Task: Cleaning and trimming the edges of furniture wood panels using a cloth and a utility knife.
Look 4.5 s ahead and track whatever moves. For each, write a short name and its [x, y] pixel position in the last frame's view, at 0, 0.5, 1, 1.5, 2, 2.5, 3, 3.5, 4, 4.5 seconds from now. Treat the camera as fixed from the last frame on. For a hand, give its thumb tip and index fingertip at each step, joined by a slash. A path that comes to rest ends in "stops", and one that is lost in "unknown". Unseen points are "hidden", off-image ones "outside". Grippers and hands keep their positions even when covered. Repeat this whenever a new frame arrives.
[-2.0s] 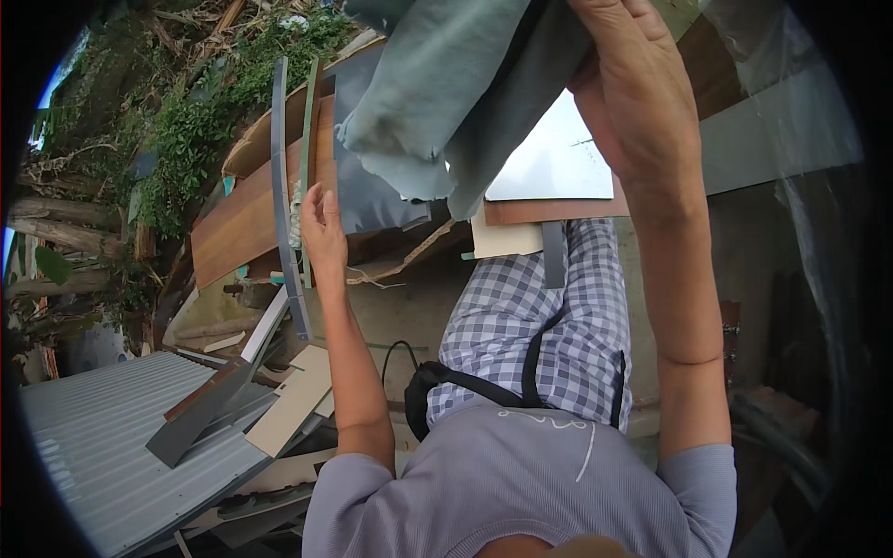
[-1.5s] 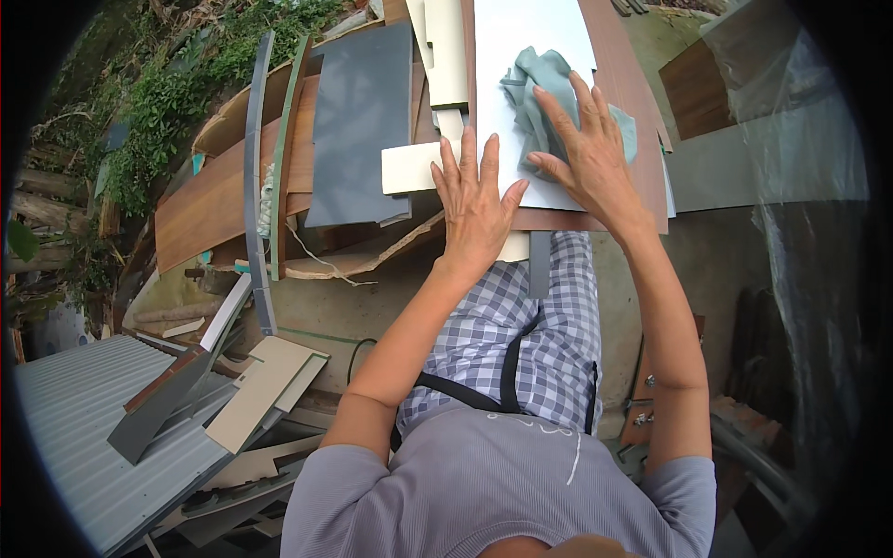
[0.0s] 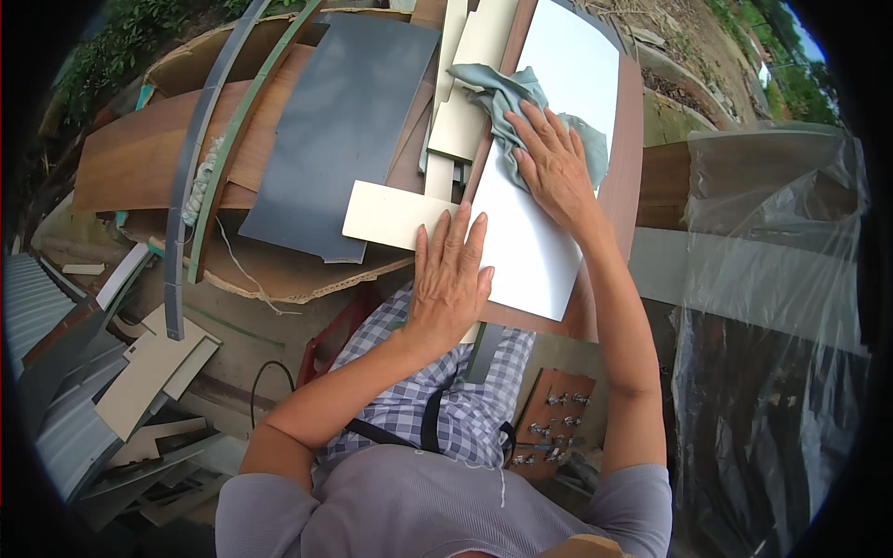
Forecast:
grey-green cleaning cloth: [530, 123] [617, 48] [620, 205] [496, 227] [539, 50] [606, 36] [608, 120] [508, 187] [546, 40] [586, 28]
left hand: [482, 271]/[480, 216] [475, 285]/[484, 238] [484, 272]/[478, 216] [474, 268]/[454, 208] [484, 284]/[484, 235] [484, 289]/[486, 240] [493, 273]/[493, 227] [475, 268]/[471, 210] [481, 282]/[485, 228] unknown
right hand: [515, 153]/[510, 116] [610, 52]/[617, 37] [637, 150]/[634, 168] [486, 250]/[474, 206] [533, 53]/[533, 25] [602, 36]/[612, 22] [620, 132]/[625, 103] [500, 213]/[497, 171] [536, 37]/[540, 16] [582, 24]/[593, 13]

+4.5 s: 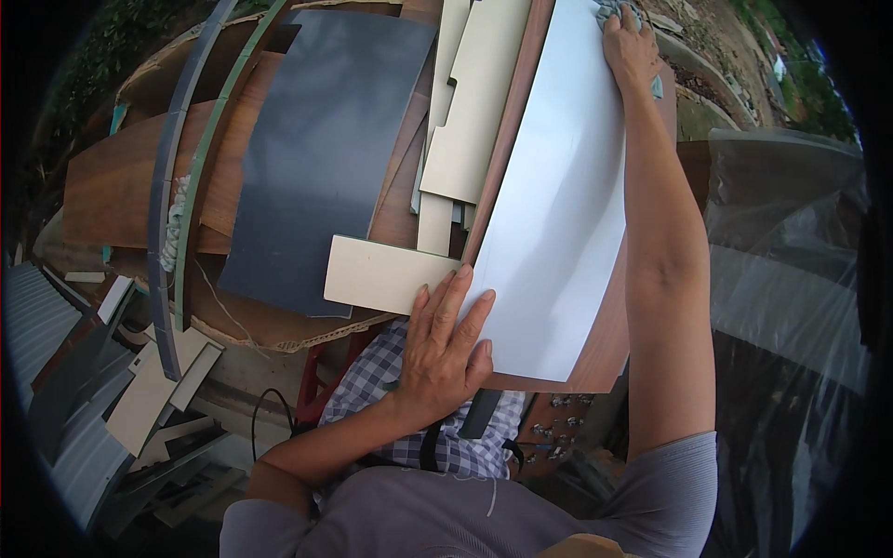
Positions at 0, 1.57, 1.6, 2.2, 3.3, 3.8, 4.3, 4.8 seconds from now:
grey-green cleaning cloth: [617, 22] [539, 157] [544, 137] [637, 37] [562, 208] [591, 56] [640, 57] [604, 177]
right hand: [613, 19]/[626, 5] [518, 170]/[523, 121] [521, 142]/[528, 95] [633, 32]/[645, 21] [553, 219]/[556, 183] [576, 47]/[584, 25] [638, 54]/[649, 42] [595, 181]/[601, 153]

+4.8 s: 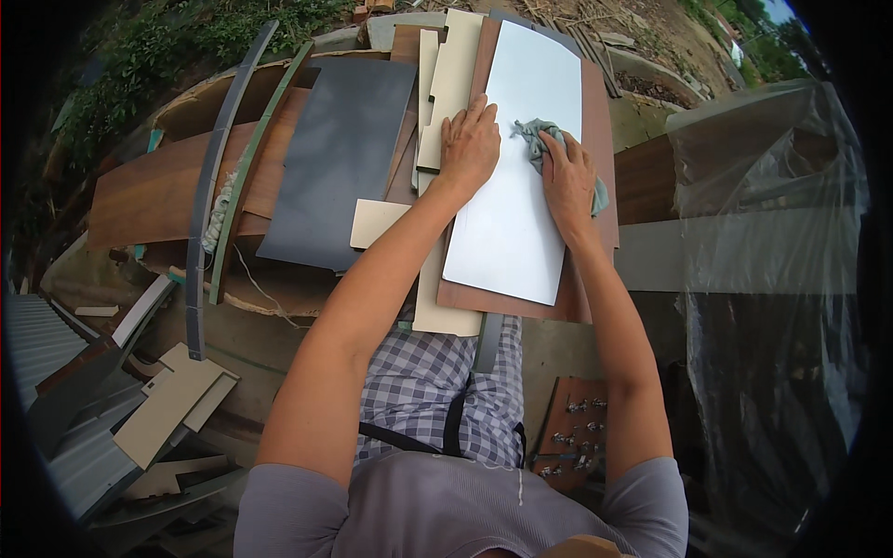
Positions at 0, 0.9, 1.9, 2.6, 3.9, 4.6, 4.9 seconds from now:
grey-green cleaning cloth: [553, 151] [554, 59] [530, 79] [535, 249] [525, 69] [574, 93] [565, 149]
left hand: [494, 127]/[491, 108] [489, 123]/[482, 101] [501, 119]/[474, 83] [527, 127]/[496, 82] [532, 146]/[508, 106] [527, 147]/[509, 110] [520, 128]/[496, 96]
right hand: [547, 155]/[546, 133] [552, 63]/[561, 49] [512, 77]/[504, 53] [524, 270]/[512, 243] [504, 72]/[501, 50] [555, 88]/[564, 70] [548, 158]/[550, 132]

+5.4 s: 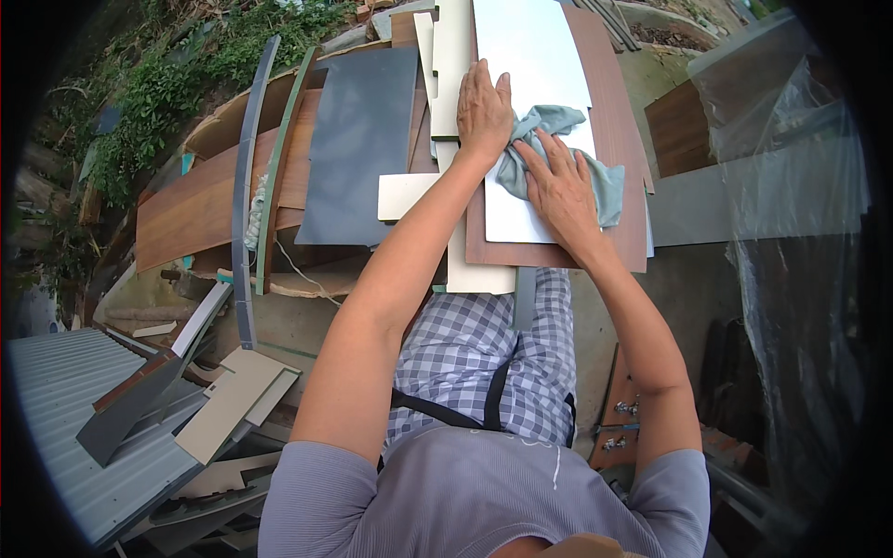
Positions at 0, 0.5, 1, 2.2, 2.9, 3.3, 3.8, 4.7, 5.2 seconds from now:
grey-green cleaning cloth: [555, 156] [526, 57] [543, 21] [557, 195] [520, 48] [536, 16] [573, 54] [575, 181] [549, 174]
left hand: [508, 75]/[482, 62] [527, 90]/[491, 68] [524, 108]/[499, 79] [506, 76]/[486, 67] [517, 79]/[488, 63] [527, 92]/[489, 66] [531, 93]/[498, 69] stops
right hand: [533, 176]/[521, 144] [495, 66]/[488, 42] [514, 13]/[515, 0] [530, 222]/[520, 185] [487, 57]/[483, 31] [501, 16]/outside [544, 49]/[549, 27] [600, 155]/[591, 155] [521, 180]/[525, 139]

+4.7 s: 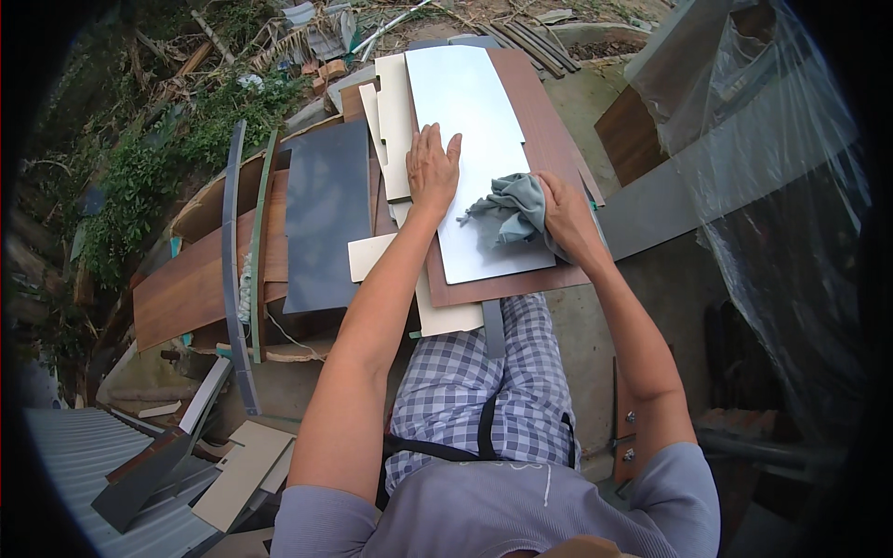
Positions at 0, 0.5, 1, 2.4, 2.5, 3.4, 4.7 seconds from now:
grey-green cleaning cloth: [516, 212] [494, 212] [477, 143] [493, 95] [502, 104] [483, 152] [477, 97]
right hand: [532, 183]/[527, 185] [470, 224]/[465, 186] [456, 152]/[457, 121] [470, 90]/[475, 69] [481, 99]/[485, 78] [488, 160]/[488, 134] [457, 98]/[465, 78]

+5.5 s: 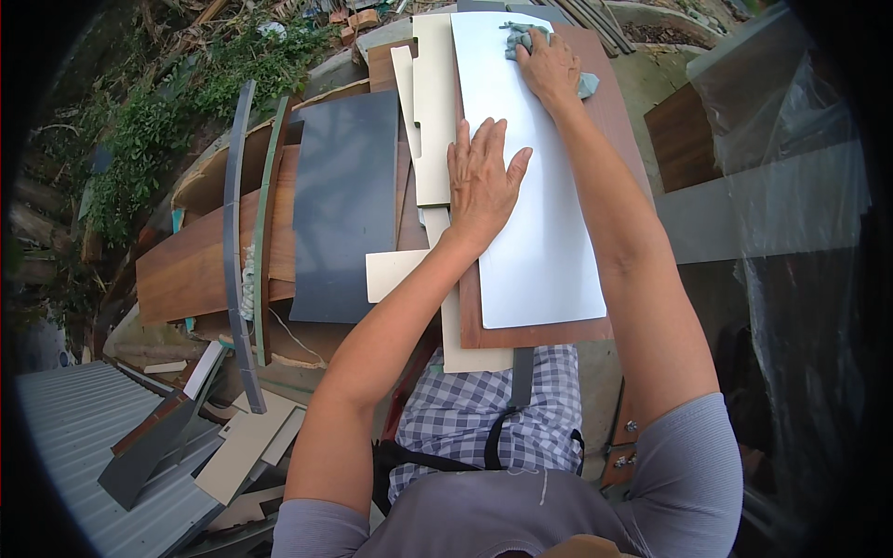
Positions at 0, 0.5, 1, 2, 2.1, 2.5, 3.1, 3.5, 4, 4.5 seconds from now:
grey-green cleaning cloth: [539, 50] [534, 54] [504, 84] [529, 247] [530, 250] [545, 250] [548, 156] [535, 111] [534, 82] [537, 63]
left hand: [528, 153]/[499, 124] [526, 152]/[494, 119] [520, 140]/[476, 105] [509, 134]/[483, 115] [509, 134]/[483, 115] [507, 141]/[484, 116] [512, 151]/[491, 118] [516, 154]/[493, 120] unknown
right hand: [518, 48]/[532, 29] [513, 51]/[528, 33] [482, 88]/[491, 58] [504, 256]/[507, 216] [506, 263]/[508, 224] [533, 269]/[535, 229] [527, 168]/[532, 132] [520, 115]/[528, 85] [517, 84]/[526, 58] [518, 64]/[529, 41]

